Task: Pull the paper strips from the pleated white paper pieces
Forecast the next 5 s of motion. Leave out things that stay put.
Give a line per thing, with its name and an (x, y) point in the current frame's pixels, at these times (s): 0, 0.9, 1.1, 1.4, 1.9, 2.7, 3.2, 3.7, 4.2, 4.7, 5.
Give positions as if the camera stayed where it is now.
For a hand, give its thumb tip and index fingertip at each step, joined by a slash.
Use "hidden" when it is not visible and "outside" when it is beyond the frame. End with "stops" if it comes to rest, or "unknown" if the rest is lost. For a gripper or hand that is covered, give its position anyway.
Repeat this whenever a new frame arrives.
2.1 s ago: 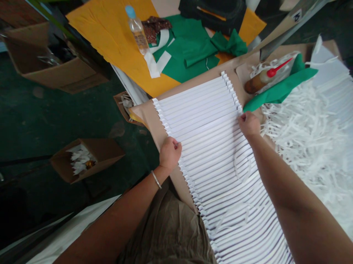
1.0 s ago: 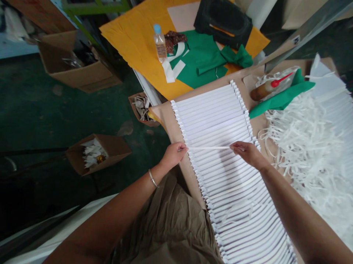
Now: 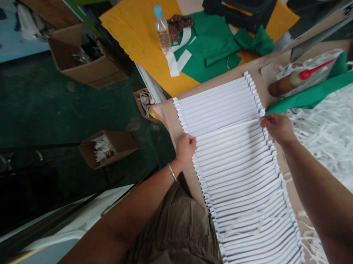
white paper strip: hidden hidden hidden hidden (278, 135) (246, 157) (211, 181) (208, 152) (225, 131) (226, 125) (224, 123)
left hand: (195, 139)/(195, 143) (195, 138)/(194, 142) (195, 138)/(194, 142) (192, 139)/(190, 139) (225, 150)/(225, 148) (186, 146)/(187, 149) (205, 178)/(205, 181) (177, 148)/(176, 151) (190, 137)/(188, 140) (192, 135)/(190, 139) (192, 134)/(190, 139)
right hand: (262, 120)/(262, 121) (258, 116)/(259, 118) (257, 116)/(257, 118) (270, 121)/(269, 121) (283, 137)/(279, 139) unknown

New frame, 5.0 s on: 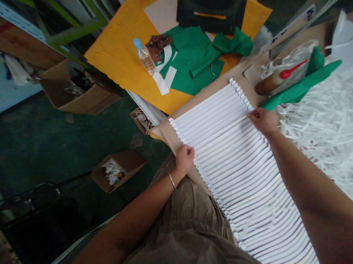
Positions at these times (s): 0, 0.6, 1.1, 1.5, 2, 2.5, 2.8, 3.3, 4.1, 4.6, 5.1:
white paper strip: hidden hidden (280, 142) (272, 140) (230, 172) (216, 148) (219, 136) (220, 128) (217, 128) (217, 128) hidden
left hand: (194, 148)/(193, 153) (193, 148)/(192, 153) (187, 153)/(184, 157) (200, 157)/(198, 160) (219, 171)/(219, 175) (190, 156)/(189, 158) (190, 147)/(189, 151) (190, 144)/(190, 148) (190, 143)/(190, 148) (191, 143)/(189, 148) (194, 150)/(192, 155)
right hand: (249, 116)/(251, 117) (245, 115)/(247, 115) (285, 140)/(284, 140) (278, 136)/(277, 136) (245, 175)/(242, 175) (245, 141)/(246, 144) (249, 126)/(252, 128) (250, 112)/(251, 114) (245, 112)/(246, 112) (244, 110)/(246, 111) (276, 132)/(276, 134)

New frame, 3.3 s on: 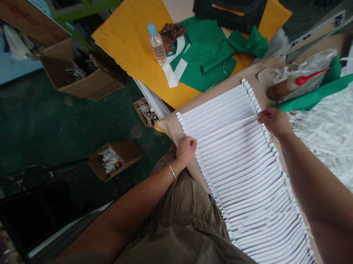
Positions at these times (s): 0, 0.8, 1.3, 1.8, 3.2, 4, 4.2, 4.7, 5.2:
white paper strip: hidden hidden hidden (277, 140) (215, 154) (227, 126) (226, 125) (224, 125) (222, 124)
left hand: (195, 141)/(195, 145) (196, 140)/(195, 145) (196, 140)/(193, 145) (199, 147)/(196, 152) (188, 154)/(188, 156) (195, 139)/(194, 143) stops
right hand: (259, 116)/(260, 117) (254, 114)/(255, 115) (253, 113)/(255, 114) (283, 138)/(281, 140) (243, 156)/(241, 158) unknown

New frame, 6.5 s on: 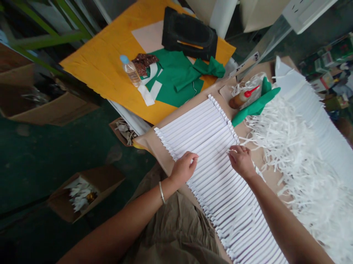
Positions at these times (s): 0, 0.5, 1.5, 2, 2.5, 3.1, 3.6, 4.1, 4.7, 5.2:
white paper strip: (232, 151) (205, 168) (196, 138) (198, 130) (197, 130) (195, 129) hidden hidden hidden hidden
white paper strip: hidden hidden (235, 173) (235, 173) (235, 173) (235, 173) (235, 168) (206, 161) (195, 144) (198, 130)
left hand: (196, 161)/(199, 159) (198, 165)/(198, 169) (172, 148)/(172, 152) (173, 145)/(172, 149) (172, 144)/(172, 149) (173, 144)/(170, 147) (173, 150)/(172, 148) (199, 160)/(205, 155) (169, 150)/(168, 157) (170, 142)/(169, 147)
right hand: (229, 155)/(228, 155) (212, 172)/(214, 176) (220, 131)/(222, 132) (220, 117)/(223, 118) (218, 115)/(220, 116) (216, 115)/(218, 116) (231, 146)/(236, 150) (207, 161)/(206, 162) (214, 136)/(216, 138) (218, 115)/(220, 116)

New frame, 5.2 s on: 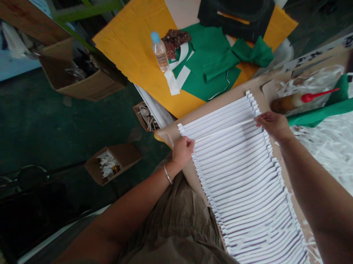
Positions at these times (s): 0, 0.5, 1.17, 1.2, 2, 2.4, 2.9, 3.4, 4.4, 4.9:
white paper strip: hidden hidden hidden hidden (280, 146) (263, 159) (213, 161) (218, 139) (222, 123) (221, 124)
right hand: (255, 119)/(257, 121) (253, 115)/(256, 116) (250, 114)/(252, 115) (250, 114)/(252, 115) (281, 148)/(281, 145) (262, 158)/(260, 157) (221, 163)/(218, 162) (246, 132)/(248, 134) (253, 111)/(255, 112) (251, 110)/(253, 110)

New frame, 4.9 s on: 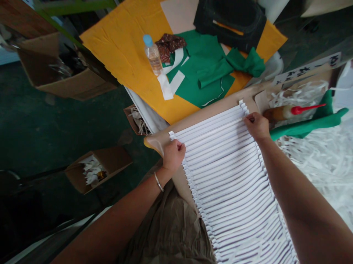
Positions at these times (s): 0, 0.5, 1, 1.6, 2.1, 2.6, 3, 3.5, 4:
white paper strip: hidden hidden (291, 159) (230, 189) (215, 158) (214, 132) (212, 130) stops
left hand: (182, 145)/(182, 150) (183, 145)/(181, 148) (180, 158)/(179, 155) (224, 189)/(232, 186) (184, 163)/(184, 166) (179, 144)/(180, 149) (179, 142)/(179, 147) stops
right hand: (245, 119)/(246, 120) (245, 120)/(246, 119) (288, 157)/(292, 157) (236, 192)/(232, 195) (246, 156)/(245, 158) (246, 123)/(248, 125) (243, 118)/(246, 119) (241, 116)/(243, 116) (240, 115)/(242, 116)

